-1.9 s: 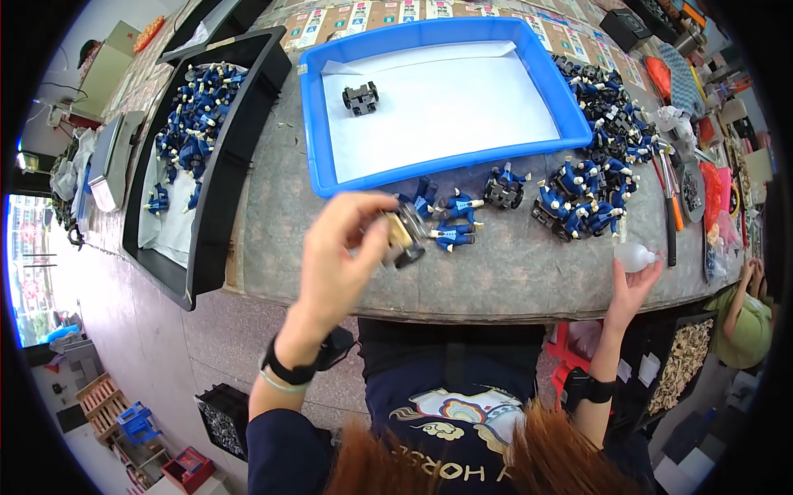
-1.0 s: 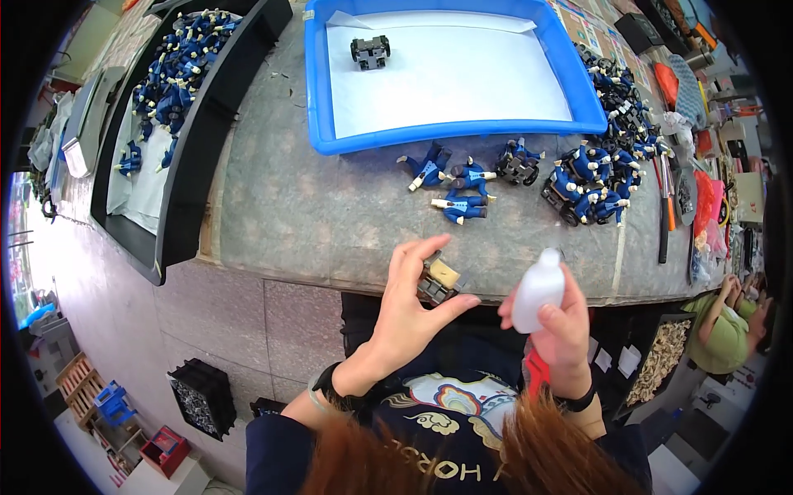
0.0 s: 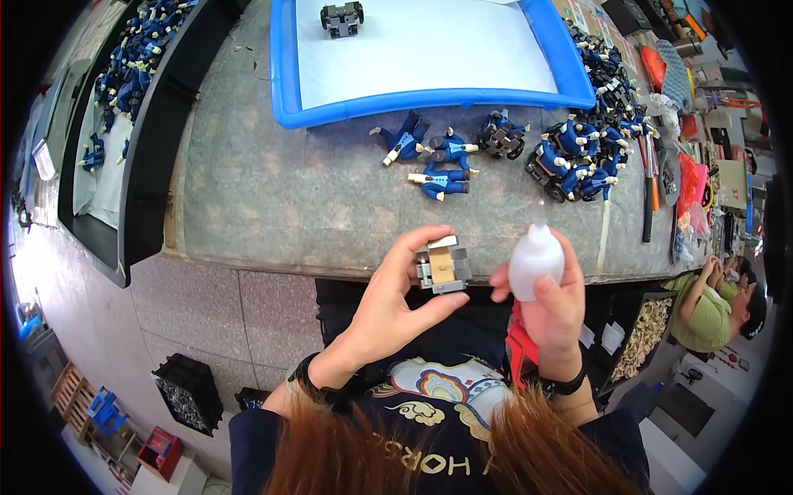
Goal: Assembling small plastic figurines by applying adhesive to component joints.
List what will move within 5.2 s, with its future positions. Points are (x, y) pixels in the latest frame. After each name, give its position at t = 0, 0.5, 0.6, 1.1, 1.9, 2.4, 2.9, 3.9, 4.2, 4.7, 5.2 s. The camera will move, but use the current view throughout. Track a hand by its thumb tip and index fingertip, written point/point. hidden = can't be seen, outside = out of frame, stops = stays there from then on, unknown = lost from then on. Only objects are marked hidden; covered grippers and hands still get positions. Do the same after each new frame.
grey toy wheelchair with tan seat: (442, 265) (431, 267) (433, 269) (438, 270) (439, 273) (433, 269) (415, 260) (381, 244) (376, 255) (420, 248) (441, 262)
white glue bottle: (537, 264) (556, 290) (550, 295) (543, 292) (543, 293) (560, 296) (555, 301) (612, 222) stops
blue-suited figurine: (442, 181) (442, 181) (442, 181) (442, 181) (442, 181) (442, 181) (442, 181) (442, 181) (447, 184) (483, 211) (477, 248)
right hand: (536, 280)/(527, 238) (538, 319)/(575, 267) (529, 328)/(568, 272) (523, 323)/(559, 269) (526, 321)/(560, 271) (547, 320)/(575, 269) (544, 327)/(571, 274) (481, 241)/(493, 213) (456, 196)/(458, 183) (507, 198)/(501, 197) (507, 226)/(503, 236)

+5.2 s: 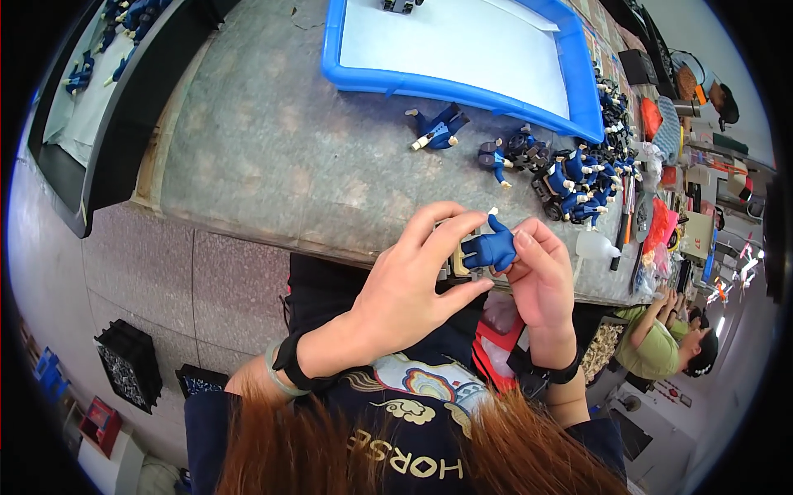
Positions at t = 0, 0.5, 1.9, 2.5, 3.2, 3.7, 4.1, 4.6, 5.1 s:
grey toy wheelchair with tan seat: (458, 257) (462, 268) (470, 267) (478, 274) (474, 271) (472, 264) (441, 284) (449, 304) (440, 306)
blue-suited figurine: (491, 249) (485, 252) (491, 251) (499, 257) (493, 253) (503, 264) (471, 287) (472, 306) (464, 310)
left hand: (478, 286)/(480, 217) (476, 287)/(484, 220) (481, 287)/(482, 212) (477, 289)/(492, 229) (476, 284)/(487, 224) (506, 285)/(485, 224) (439, 195)/(470, 258) (449, 218)/(474, 273) (445, 224)/(467, 278)
right hand: (523, 233)/(517, 241) (511, 239)/(505, 241) (518, 237)/(513, 241) (529, 240)/(526, 246) (518, 245)/(517, 246) (526, 252)/(516, 239) (478, 304)/(485, 276) (480, 310)/(489, 296) (476, 318)/(480, 303)

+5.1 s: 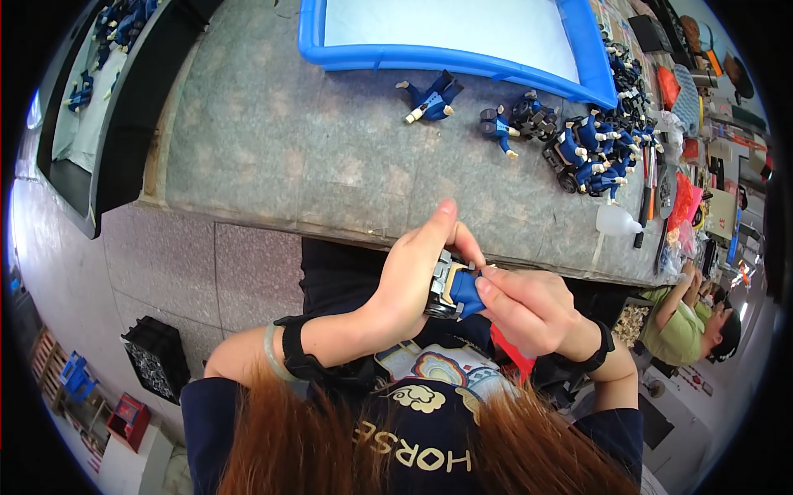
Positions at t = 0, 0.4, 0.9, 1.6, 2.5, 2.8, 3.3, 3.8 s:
grey toy wheelchair with tan seat: (444, 287) (422, 255) (435, 262) (458, 258) (463, 263) (459, 265) (493, 218) (532, 160)
blue-suited figurine: (467, 292) (455, 250) (464, 248) (484, 236) (483, 237) (480, 237) (519, 212) (548, 165)
left hand: (445, 200)/(472, 257) (385, 173)/(447, 225) (396, 186)/(451, 225) (450, 229)/(460, 205) (433, 220)/(490, 254) (431, 221)/(491, 254) (437, 217)/(452, 208) (353, 25)/(363, 23)
right hand: (482, 300)/(484, 284) (500, 246)/(484, 224) (497, 230)/(482, 226) (517, 208)/(498, 208) (509, 193)/(509, 216) (505, 194)/(510, 218) (547, 186)/(542, 197) (497, 195)/(518, 155)

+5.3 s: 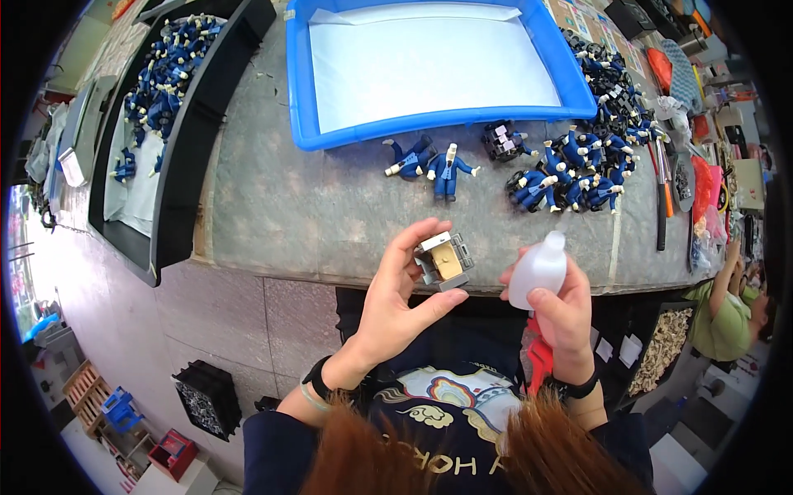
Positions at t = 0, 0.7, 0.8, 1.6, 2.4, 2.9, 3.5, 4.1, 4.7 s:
white glue bottle: (538, 273) (517, 262) (519, 262) (558, 281) (541, 288) (545, 288) (558, 292) (635, 263) (607, 229)
grey toy wheelchair with tan seat: (444, 260) (442, 259) (445, 261) (428, 270) (434, 275) (434, 276) (429, 274) (415, 263) (379, 249)
left hand: (460, 293)/(436, 220) (435, 278)/(427, 218) (433, 280)/(425, 218) (455, 301)/(433, 239) (462, 307)/(436, 246) (461, 308)/(435, 247) (458, 305)/(430, 244) (442, 288)/(410, 233) (405, 271)/(376, 220)
right hand: (535, 288)/(532, 241) (526, 274)/(505, 237) (528, 271)/(508, 235) (550, 305)/(566, 257) (527, 312)/(560, 261) (533, 311)/(564, 262) (554, 312)/(573, 264) (644, 279)/(640, 245) (522, 200)/(526, 172)

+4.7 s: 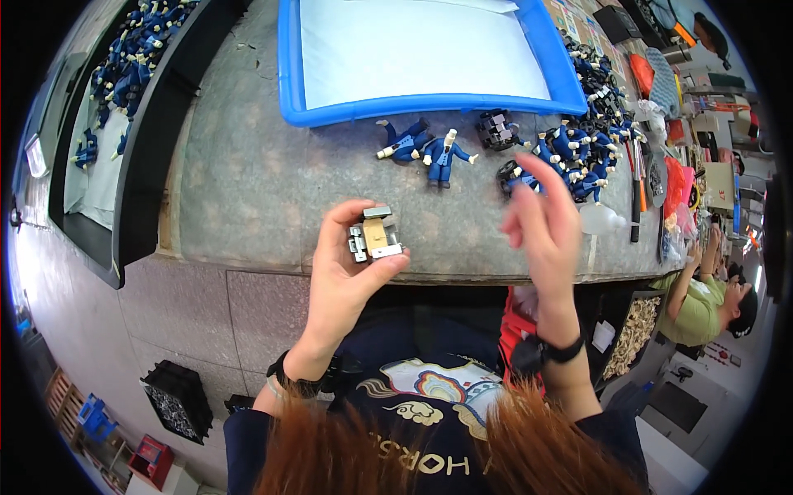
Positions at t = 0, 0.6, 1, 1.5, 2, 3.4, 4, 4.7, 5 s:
grey toy wheelchair with tan seat: (375, 235) (421, 250) (433, 264) (433, 266) (436, 263) (421, 300) (433, 319) (411, 276) (444, 271)
blue-suited figurine: (444, 157) (460, 231) (447, 247) (443, 251) (445, 249) (441, 301) (441, 316) (435, 271) (469, 260)
left hand: (405, 259)/(373, 204) (445, 276)/(428, 213) (450, 281)/(442, 224) (452, 286)/(442, 227) (454, 283)/(442, 223) (406, 205)/(447, 278) (432, 232)/(469, 274) (376, 209)/(425, 235) (400, 229)/(428, 214)
right hand: (524, 189)/(526, 162) (487, 223)/(482, 211) (472, 236)/(469, 231) (463, 241)/(462, 238) (466, 239)/(464, 240) (459, 310)/(458, 286) (458, 330)/(461, 316) (472, 266)/(466, 246) (490, 242)/(482, 250)

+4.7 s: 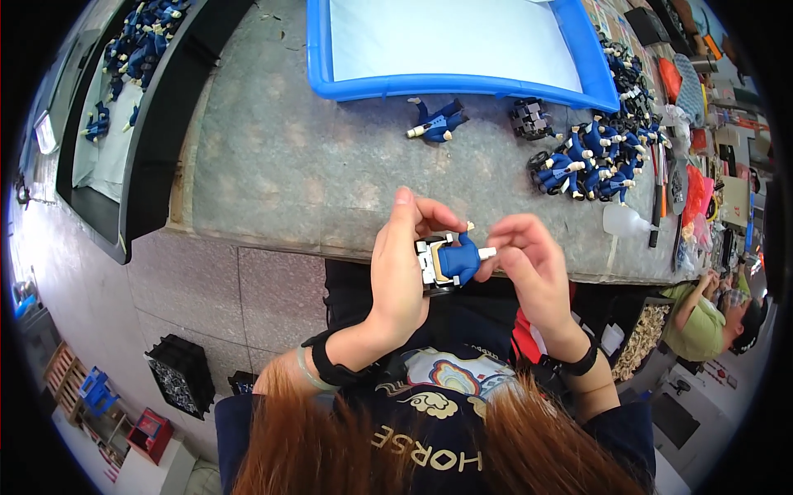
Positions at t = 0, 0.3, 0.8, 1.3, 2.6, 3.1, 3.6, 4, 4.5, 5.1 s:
grey toy wheelchair with tan seat: (432, 264) (466, 260) (471, 262) (477, 266) (466, 271) (464, 239) (503, 240) (555, 250) (540, 277) (551, 221)
blue-suited figurine: (460, 260) (491, 251) (492, 252) (495, 248) (476, 250) (493, 233) (520, 240) (570, 246) (559, 271) (564, 220)
left hand: (399, 191)/(448, 221) (424, 213)/(452, 199) (466, 275)/(466, 224) (472, 281)/(464, 234) (448, 228)/(476, 228) (472, 278)/(450, 198) (477, 263)/(476, 188) (533, 279)/(539, 204) (534, 303)/(533, 247) (532, 203)/(543, 108)
right hand: (496, 256)/(490, 234) (515, 232)/(506, 240) (513, 232)/(509, 238) (514, 221)/(505, 226) (501, 233)/(494, 230) (521, 233)/(513, 212) (538, 227)/(524, 216) (590, 237)/(579, 221) (575, 265)/(566, 242) (585, 214)/(582, 197)

